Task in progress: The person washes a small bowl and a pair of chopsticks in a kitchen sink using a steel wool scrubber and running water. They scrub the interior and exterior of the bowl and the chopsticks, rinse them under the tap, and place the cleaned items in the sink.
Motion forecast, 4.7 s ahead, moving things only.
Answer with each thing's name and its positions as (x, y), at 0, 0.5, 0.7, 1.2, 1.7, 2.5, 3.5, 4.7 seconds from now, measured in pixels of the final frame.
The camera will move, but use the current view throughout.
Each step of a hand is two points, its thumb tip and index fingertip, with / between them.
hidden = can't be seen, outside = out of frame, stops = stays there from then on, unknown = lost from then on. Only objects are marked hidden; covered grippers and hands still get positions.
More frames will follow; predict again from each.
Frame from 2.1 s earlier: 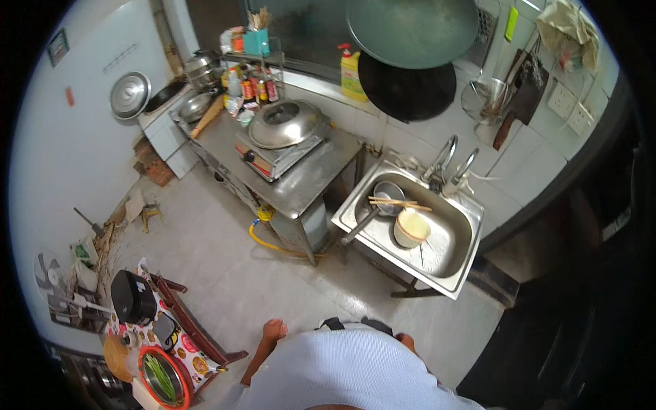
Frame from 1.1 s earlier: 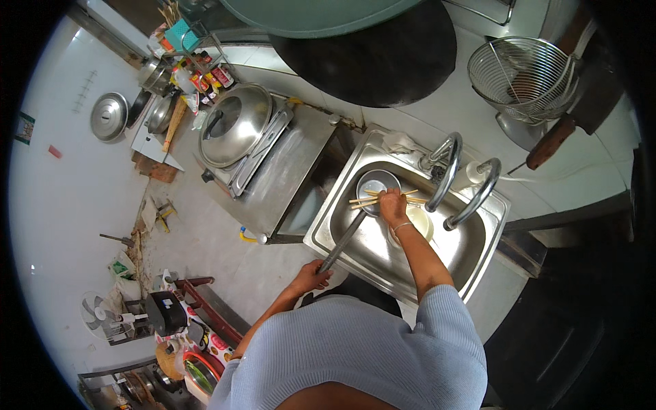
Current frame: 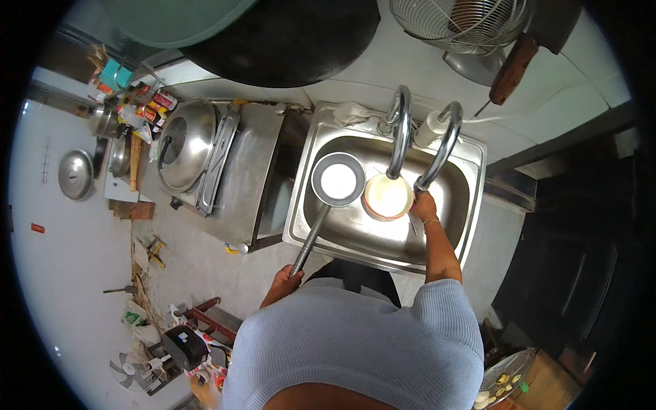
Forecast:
long-handled metal ladle: (337, 180) (339, 182) (341, 181) (345, 181) (341, 179) (337, 177) (348, 170) (342, 177)
bunch of wooden chopsticks: (415, 209) (422, 207) (429, 215) (421, 211) stops
left hand: (304, 272)/(300, 276) (305, 276)/(300, 280) (307, 275)/(301, 279) (307, 272)/(300, 275) (305, 272)/(300, 274) (304, 271)/(300, 275) (284, 249)/(291, 246) (293, 281)/(296, 283)
right hand: (411, 199)/(413, 195) (421, 213)/(424, 212) (426, 223)/(429, 222) (418, 218)/(432, 218) (397, 206)/(394, 213) (396, 213)/(398, 206) (414, 184)/(413, 183) unknown

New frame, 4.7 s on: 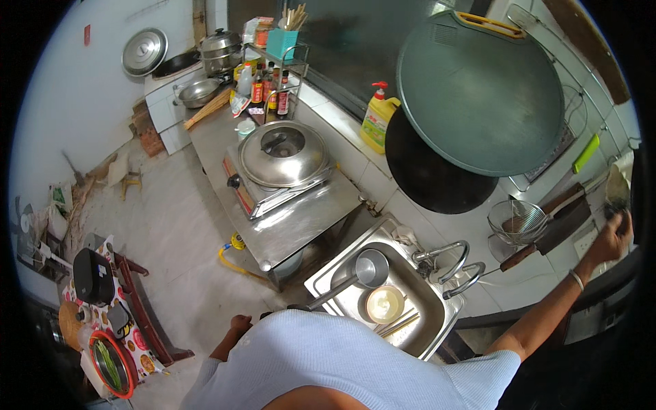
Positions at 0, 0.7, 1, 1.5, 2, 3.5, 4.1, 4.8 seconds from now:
long-handled metal ladle: (371, 269) (371, 269) (371, 269) (370, 266) (386, 271) (325, 204) stops
steel wool scrubber: (616, 212) (425, 305) (425, 341) (405, 335) (400, 335) (347, 261) (337, 248) (353, 138)
left hand: (250, 317)/(249, 320) (259, 314)/(256, 317) (287, 298)/(290, 305) (327, 298)/(322, 304) (304, 314)/(300, 305) (260, 243)/(255, 251) (267, 257)/(266, 251) (243, 192)/(243, 187)
right hand: (620, 218)/(626, 213) (434, 305)/(435, 298) (433, 339)/(434, 333) (429, 345)/(409, 327) (417, 342)/(409, 330) (363, 260)/(356, 253) (341, 253)/(348, 244) (363, 139)/(358, 136)

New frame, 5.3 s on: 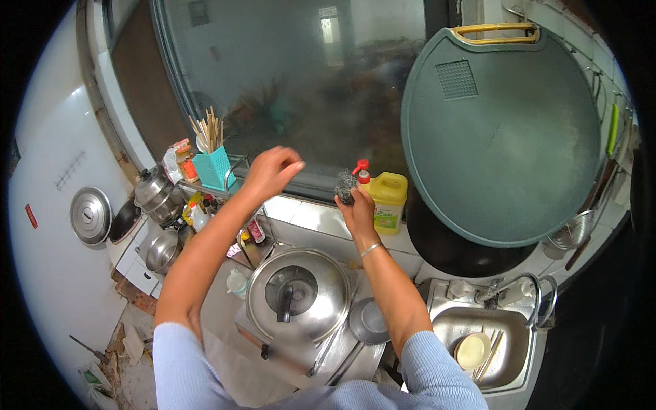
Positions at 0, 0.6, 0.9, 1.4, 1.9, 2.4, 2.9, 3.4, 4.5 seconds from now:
steel wool scrubber: (345, 187) (346, 192) (347, 191) (355, 197) (351, 232) (465, 369) (464, 357) (506, 362) (530, 369)
left hand: (299, 166)/(294, 162) (371, 168)/(366, 168) (366, 173)/(366, 171) (372, 177)/(378, 174) (325, 173)/(327, 173) (322, 356)/(326, 358) (418, 386)/(418, 383) (472, 378)/(471, 377) (498, 359)/(496, 359)
right hand: (352, 190)/(349, 181) (354, 195)/(352, 188) (350, 197)/(351, 185) (362, 195)/(360, 188) (364, 235)/(359, 227) (472, 368)/(470, 364) (466, 360)/(465, 352) (511, 362)/(509, 357) (539, 371)/(534, 365)

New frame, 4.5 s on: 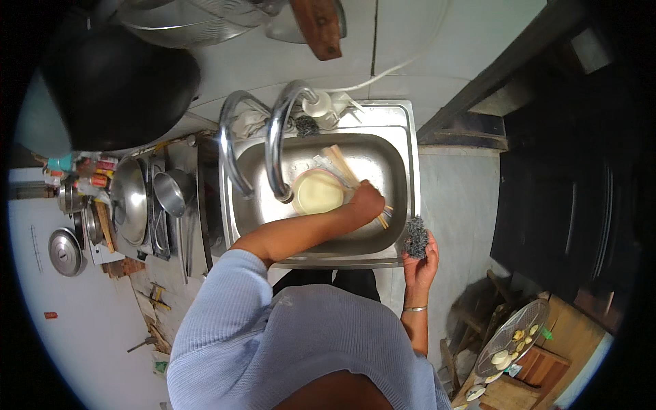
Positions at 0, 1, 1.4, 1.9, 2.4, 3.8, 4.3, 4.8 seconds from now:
bunch of wooden chopsticks: (356, 186) (315, 208) (316, 213) (322, 228) (315, 215) (307, 219) (302, 221) (293, 219)
steel wool scrubber: (416, 237) (339, 199) (328, 199) (334, 207) (316, 199) hidden hidden hidden
left hand: (373, 205)/(371, 205) (320, 238)/(297, 216) (325, 229)/(330, 231) (331, 245)/(338, 246) (318, 235)/(316, 243) (295, 239)/(293, 235) (297, 242)/(290, 235) (298, 230)/(293, 224)
right hand: (430, 244)/(426, 229) (332, 202)/(340, 191) (324, 204)/(329, 189) (328, 212)/(336, 197) (316, 204)/(314, 191) (317, 190)/(320, 184) (319, 191)/(319, 189) (299, 217)/(298, 213)

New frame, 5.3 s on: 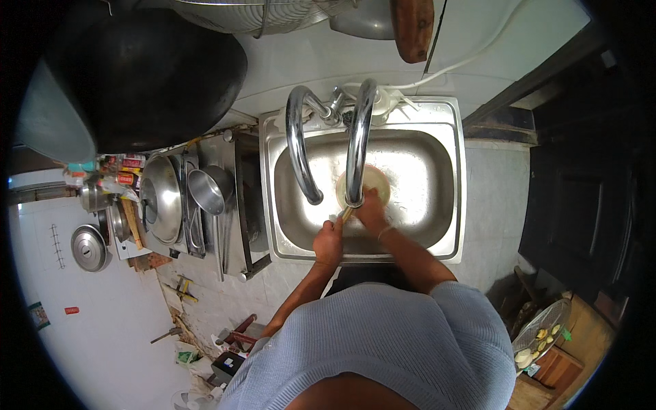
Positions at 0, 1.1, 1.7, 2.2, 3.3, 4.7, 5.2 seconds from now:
bunch of wooden chopsticks: (345, 214) (340, 230) (355, 238) (363, 228) (345, 230) (357, 213) (357, 213)
left hand: (338, 229)/(337, 225) (338, 228)/(339, 235) (349, 231)/(354, 231) (364, 225)/(370, 224) (350, 227)/(351, 226) (347, 240)/(349, 227) (332, 210)/(353, 213)
right hand: (353, 203)/(354, 201) (348, 217)/(348, 206) (352, 209)/(356, 191) (356, 191)/(360, 181) (346, 214)/(348, 206) (354, 204)/(353, 207) (357, 211)/(355, 198)

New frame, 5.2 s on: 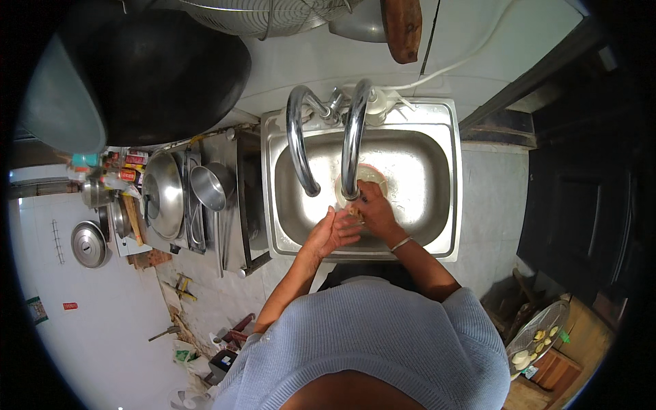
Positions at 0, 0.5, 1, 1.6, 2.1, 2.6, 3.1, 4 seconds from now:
bunch of wooden chopsticks: (356, 211) (349, 217) (344, 219) (341, 216) (346, 217) (342, 217) (341, 223) (344, 218)
left hand: (331, 208)/(352, 211) (349, 228)/(350, 228) (348, 231)/(346, 231) (337, 230)/(332, 228) (335, 235)/(334, 219) (337, 229)/(331, 229) (344, 226)/(342, 231) (343, 227)/(342, 229)
right hand: (355, 208)/(353, 196) (351, 212)/(348, 200) (349, 218)/(348, 209) (353, 196)/(355, 187) (359, 193)/(360, 186) (355, 196)/(357, 187) (352, 204)/(355, 191) (349, 198)/(349, 193)

